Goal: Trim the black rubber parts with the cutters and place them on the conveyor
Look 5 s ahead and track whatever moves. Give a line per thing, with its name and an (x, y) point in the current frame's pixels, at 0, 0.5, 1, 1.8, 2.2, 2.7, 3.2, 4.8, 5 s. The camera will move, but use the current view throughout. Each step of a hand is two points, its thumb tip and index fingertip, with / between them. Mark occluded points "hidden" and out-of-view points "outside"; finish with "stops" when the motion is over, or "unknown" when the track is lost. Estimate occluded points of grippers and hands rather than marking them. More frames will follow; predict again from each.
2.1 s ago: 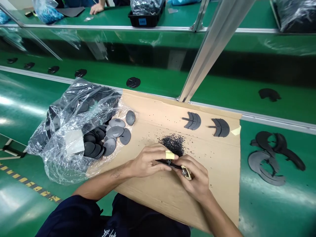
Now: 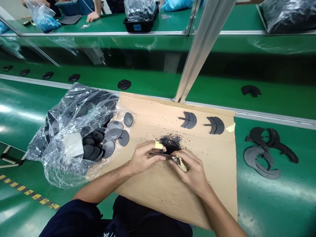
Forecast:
yellow-handled cutters: (180, 163) (183, 171) (183, 160) (178, 161) (178, 157) (195, 159) (193, 156) hidden (190, 155)
round black rubber assembly: (162, 155) (171, 153) (168, 160) (168, 163) (167, 160) (171, 150) (168, 130) (145, 89) (145, 89)
black crescent rubber part: (251, 90) (251, 90) (251, 90) (251, 90) (251, 90) (251, 90) (251, 90) (250, 94) (250, 106)
left hand: (167, 156)/(165, 149) (160, 149)/(169, 147) (163, 157)/(172, 151) (165, 160)/(174, 157) (165, 161)/(174, 155) (168, 154)/(170, 147) (166, 127)/(168, 126) (243, 103)/(241, 100) (238, 102)/(235, 104)
right hand: (172, 158)/(171, 155) (177, 161)/(172, 159) (181, 155)/(174, 150) (180, 154)/(175, 152) (183, 152)/(176, 148) (180, 153)/(181, 146) (186, 151)/(184, 142) (178, 146)/(181, 151) (190, 153)/(190, 152)

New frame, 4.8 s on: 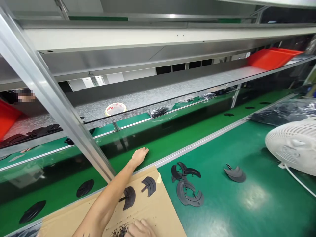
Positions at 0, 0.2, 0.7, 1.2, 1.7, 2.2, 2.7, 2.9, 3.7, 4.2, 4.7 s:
yellow-handled cutters: hidden (132, 235) (123, 234) (124, 225) (121, 236) outside outside outside outside stops
black crescent rubber part: (145, 149) (140, 160) outside outside outside outside outside outside outside outside outside
left hand: (149, 154)/(148, 152) (138, 159)/(140, 160) outside outside outside outside/(102, 234) outside outside outside outside outside
right hand: (123, 234)/outside (133, 232)/(130, 231) outside (108, 236)/(117, 230) outside outside outside outside outside outside outside

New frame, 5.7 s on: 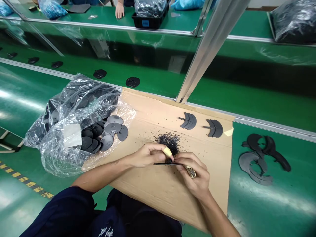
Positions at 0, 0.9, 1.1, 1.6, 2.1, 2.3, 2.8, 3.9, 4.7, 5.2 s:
yellow-handled cutters: (190, 171) (192, 171) (183, 161) (179, 161) (182, 157) (182, 157) (185, 165) (185, 156) (183, 159) (182, 160)
black crescent rubber part: (168, 163) (169, 158) stops
black oval rubber disc: (164, 163) (166, 156) (169, 158) stops
left hand: (165, 160)/(172, 161) (172, 162)/(174, 153) (169, 159)/(175, 155) (168, 161)/(174, 157) (168, 160)/(176, 155) (167, 157)/(176, 152) (169, 156)/(169, 151) (165, 152)/(174, 147) (165, 153)/(174, 151) (166, 156)/(174, 153)
right hand: (177, 163)/(174, 163) (180, 161)/(178, 158) (181, 156)/(176, 152) (180, 155)/(176, 154) (187, 154)/(180, 152) (185, 154)/(179, 150) (178, 157)/(177, 159) (184, 153)/(182, 140) (182, 157)/(179, 147) (182, 158)/(179, 150)

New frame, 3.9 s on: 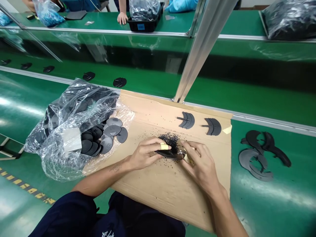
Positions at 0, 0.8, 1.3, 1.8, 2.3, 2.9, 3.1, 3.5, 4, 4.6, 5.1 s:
yellow-handled cutters: (184, 155) (182, 158) (182, 159) (182, 156) (185, 154) (193, 155) (193, 157) (195, 161) (195, 158) (199, 155) (196, 155)
black crescent rubber part: (169, 154) (167, 156) (169, 156) (167, 156) (163, 106) (172, 78) (157, 82) stops
black oval rubber disc: (166, 153) (164, 155) (166, 155) (164, 156) (159, 106) (169, 77) (156, 81) stops
black crescent rubber part: (188, 120) (188, 120) (188, 120) (188, 120) (188, 120) (188, 120) (188, 121) (175, 144) (180, 145) (180, 151) (177, 152)
black oval rubber disc: (112, 130) (112, 130) (112, 130) (112, 130) (112, 130) (112, 130) (112, 130) (112, 130) (113, 128) (174, 152) (172, 149)
left hand: (164, 151)/(172, 146) (165, 153)/(173, 150) (165, 155)/(173, 152) (166, 157)/(172, 151) (150, 99)/(158, 105) (173, 95)/(173, 98) (185, 118)/(186, 119) (177, 145)/(176, 146) (115, 129)/(118, 125) (175, 148)/(171, 144) (173, 146)/(171, 143)
right hand: (183, 152)/(181, 139) (181, 156)/(177, 147) (182, 157)/(178, 149) (182, 154)/(179, 145) (185, 152)/(182, 143) (192, 153)/(189, 145) (193, 155)/(188, 147) (195, 157)/(188, 150) (184, 151)/(185, 147) stops

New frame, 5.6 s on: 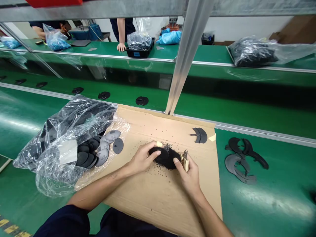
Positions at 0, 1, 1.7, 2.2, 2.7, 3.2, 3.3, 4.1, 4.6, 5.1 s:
yellow-handled cutters: (185, 161) (184, 162) (185, 161) (182, 162) (182, 164) (182, 170) (182, 170) (179, 172) (177, 171) (179, 174)
black crescent rubber part: (170, 159) (169, 162) (171, 161) (168, 162) (168, 162) (168, 164) (168, 164) (167, 168) (165, 165) (163, 167)
black oval rubber disc: (157, 154) (157, 146) (163, 156) (162, 157) (161, 157) (162, 162) (161, 161) (160, 164) (158, 161) (157, 163)
left hand: (161, 150)/(162, 147) (162, 149)/(158, 139) (163, 159)/(166, 149) (160, 157)/(167, 146) (161, 157)/(169, 146) (166, 164)/(168, 155) (166, 164)/(168, 156) (164, 166)/(171, 160) (164, 166)/(167, 158) (159, 161)/(166, 163)
right hand: (174, 156)/(174, 155) (173, 158)/(172, 155) (173, 156)/(173, 155) (170, 158)/(170, 156) (170, 159)/(170, 158) (171, 163)/(170, 162) (170, 164)/(169, 163) (170, 166)/(167, 165) (167, 167)/(165, 163) (170, 168)/(167, 168)

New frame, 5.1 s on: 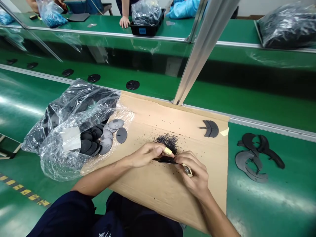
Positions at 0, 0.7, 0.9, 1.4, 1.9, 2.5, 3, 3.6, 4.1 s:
yellow-handled cutters: (188, 170) (186, 167) (189, 165) (179, 160) (183, 157) (184, 168) (181, 161) stops
black crescent rubber part: (168, 160) (168, 156) (169, 153) (168, 158) (167, 153) (167, 155) (168, 160) (170, 163) (171, 164)
left hand: (167, 156)/(173, 158) (171, 163)/(174, 154) (171, 159)/(173, 152) (168, 160)/(172, 155) (169, 156)/(171, 151) (166, 154)/(171, 150) (168, 159)/(171, 154) (167, 161)/(173, 156) (168, 161)/(172, 157)
right hand: (177, 162)/(174, 163) (177, 160)/(175, 159) (179, 158)/(176, 154) (179, 156)/(174, 150) (182, 154)/(177, 150) (179, 161)/(174, 158) (181, 156)/(175, 150) (180, 156)/(173, 149) (182, 156)/(175, 154)

